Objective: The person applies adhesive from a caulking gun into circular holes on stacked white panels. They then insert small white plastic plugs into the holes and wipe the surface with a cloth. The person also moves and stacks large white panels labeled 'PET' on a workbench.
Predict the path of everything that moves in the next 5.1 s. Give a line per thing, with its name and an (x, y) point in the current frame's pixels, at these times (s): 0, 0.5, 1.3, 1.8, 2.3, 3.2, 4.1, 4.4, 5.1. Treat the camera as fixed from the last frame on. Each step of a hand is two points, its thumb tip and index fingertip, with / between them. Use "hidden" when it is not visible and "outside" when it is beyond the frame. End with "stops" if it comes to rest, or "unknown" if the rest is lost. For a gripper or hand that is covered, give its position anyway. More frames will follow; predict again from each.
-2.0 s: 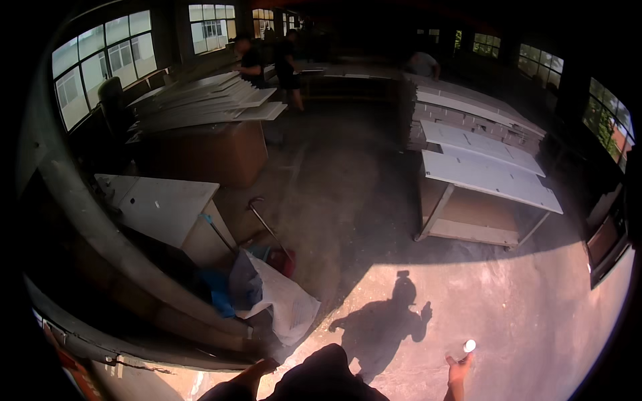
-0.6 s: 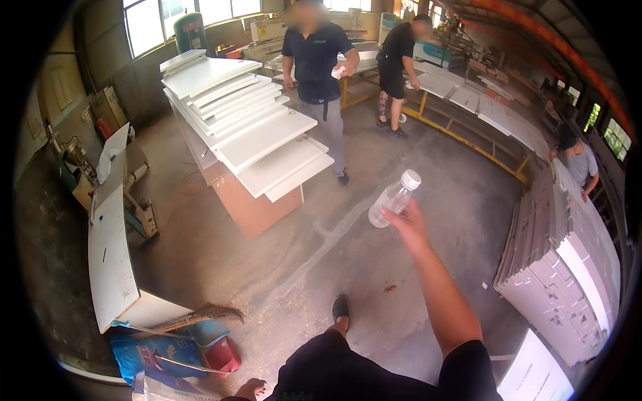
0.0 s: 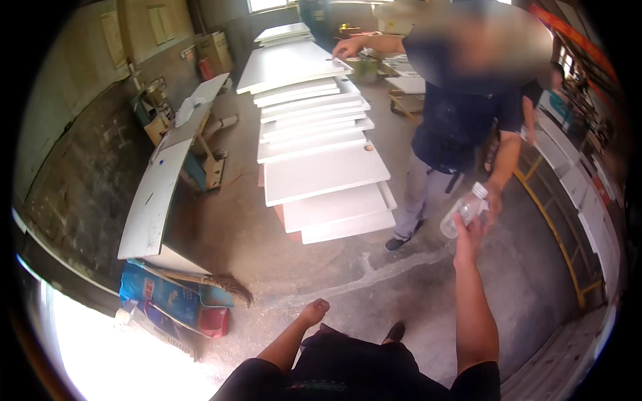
clear plastic bottle with white cap: (464, 212) (438, 207) (438, 207) (438, 207) (438, 207) hidden hidden hidden hidden
yellow caulking gun: hidden hidden hidden hidden hidden hidden (305, 62) (302, 60) (322, 38)
left hand: (325, 306)/(326, 306) (321, 372)/(321, 370) (348, 377)/(348, 374) (400, 325)/(397, 328) (403, 184)/(399, 189) (351, 109)/(351, 114) (330, 71)/(331, 74) (334, 69)/(335, 72) (327, 53)/(325, 55)
right hand: (457, 214)/(464, 211) (437, 240)/(448, 230) (456, 323)/(457, 318) (483, 250)/(482, 247) (473, 175)/(472, 175) (377, 82)/(376, 83) (309, 64)/(307, 62) (309, 61)/(308, 59) (330, 40)/(326, 37)

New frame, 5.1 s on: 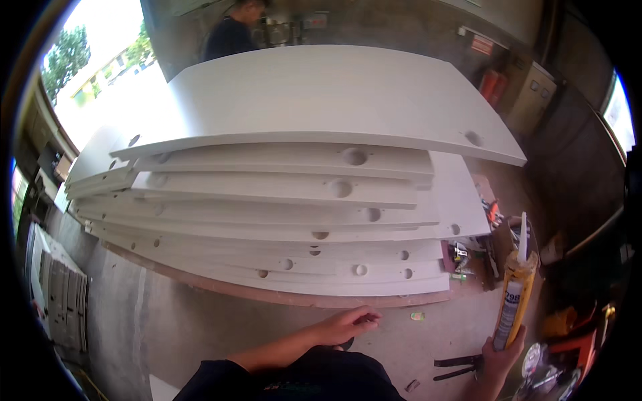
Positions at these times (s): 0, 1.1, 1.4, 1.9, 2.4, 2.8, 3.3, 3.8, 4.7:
yellow caulking gun: (512, 306) (147, 231) (139, 212) (121, 200) (128, 181) (127, 183) (114, 180) (128, 184) (131, 183)
left hand: (372, 326)/(378, 318) (119, 243)/(129, 225) (102, 226)/(114, 206) (91, 201)/(113, 187) (102, 174)/(120, 173) (103, 177)/(119, 176) (107, 171)/(119, 169) (103, 176)/(114, 176) (99, 177)/(109, 179)
right hand: (492, 342)/(512, 324) (181, 278)/(214, 259) (149, 287)/(177, 298) (125, 275)/(77, 273) (117, 277)/(79, 241) (120, 272)/(75, 242) (125, 266)/(85, 246) (126, 278)/(76, 256) (122, 288)/(74, 263)

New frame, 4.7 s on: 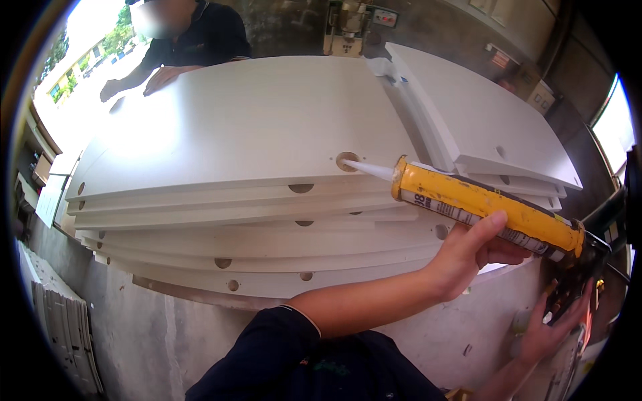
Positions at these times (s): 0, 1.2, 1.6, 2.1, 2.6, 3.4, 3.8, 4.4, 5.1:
yellow caulking gun: (494, 213) (501, 213) (503, 219) (502, 219) (502, 223) (502, 217) (508, 218) (511, 224) (483, 251)
left hand: (499, 212)/(520, 213) (509, 213)/(527, 215) (512, 218)/(528, 221) (509, 217)/(527, 222) (509, 224)/(527, 218) (508, 219)/(528, 218) (514, 221)/(534, 220) (520, 234)/(533, 234) (500, 267)/(497, 265)
right hand: (549, 301)/(590, 283) (559, 297)/(597, 278) (544, 303)/(578, 276) (582, 298)/(557, 297) (585, 302)/(555, 305) (586, 300)/(562, 306) (589, 302)/(566, 307) (577, 319)/(556, 319) (514, 342)/(493, 329)

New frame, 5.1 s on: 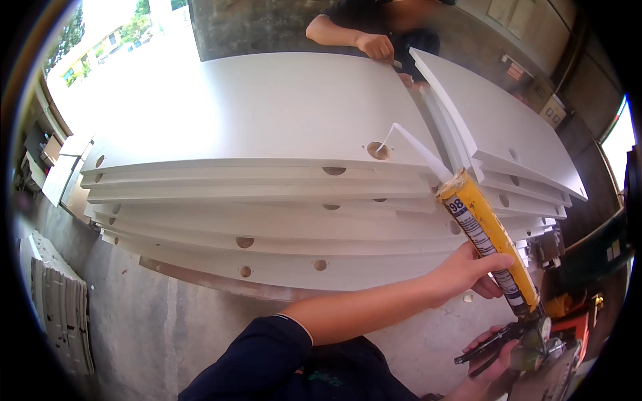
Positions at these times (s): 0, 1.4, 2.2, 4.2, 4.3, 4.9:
yellow caulking gun: (495, 246) (497, 205) (167, 173) (120, 133) (120, 135) (134, 149)
left hand: (512, 255)/(508, 258) (527, 234)/(514, 227) (120, 183)/(160, 180) (71, 153)/(101, 129) (72, 154)/(101, 131) (74, 171)/(117, 157)
right hand: (519, 339)/(499, 326) (497, 315)/(480, 285) (259, 288)/(248, 256) (33, 205)/(137, 169) (38, 221)/(138, 184) (121, 337)/(181, 269)

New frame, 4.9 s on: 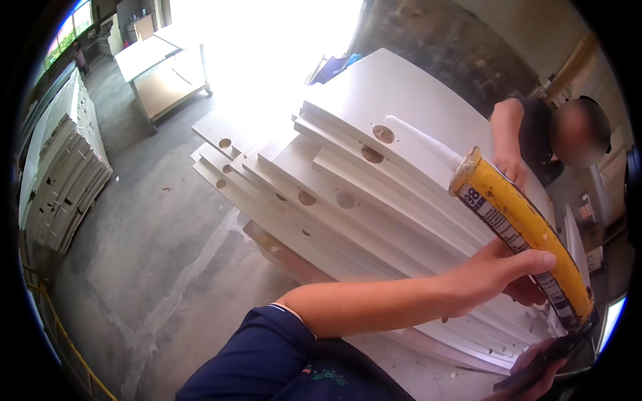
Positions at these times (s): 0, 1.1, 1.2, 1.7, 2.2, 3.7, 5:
yellow caulking gun: (532, 239) (518, 229) (518, 229) (519, 237) (493, 260) (550, 352) (533, 350)
left hand: (549, 252)/(547, 256) (515, 231)/(540, 234) (516, 230)/(541, 231) (524, 239)/(540, 247) (516, 275)/(512, 269) (556, 351)/(553, 360) (543, 360)/(538, 358)
right hand: (564, 365)/(546, 339) (558, 357)/(562, 338) (559, 360)/(564, 338) (560, 362)/(557, 336) (503, 362)/(493, 343) unknown

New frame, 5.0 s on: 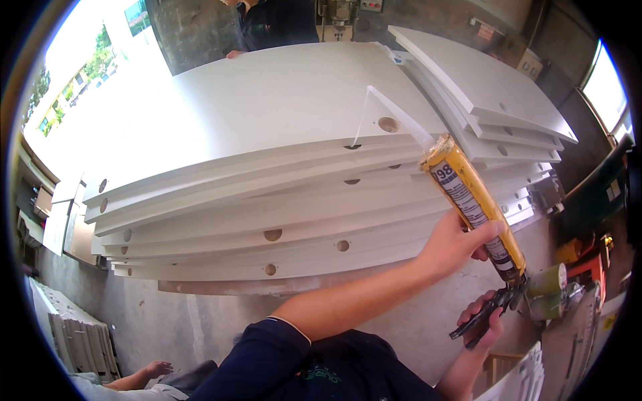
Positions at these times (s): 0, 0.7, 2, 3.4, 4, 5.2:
yellow caulking gun: (481, 213) (513, 214) (526, 293) (543, 198) (532, 191) (531, 189)
left hand: (499, 224)/(496, 221) (528, 260)/(518, 224) (543, 303)/(542, 288) (548, 193)/(541, 192) (529, 183)/(523, 184) (532, 246)/(527, 250)
right hand: (503, 309)/(489, 296) (497, 315)/(485, 303) (494, 319)/(488, 318) (544, 224)/(542, 236) (547, 210)/(543, 218) (540, 209)/(538, 212)

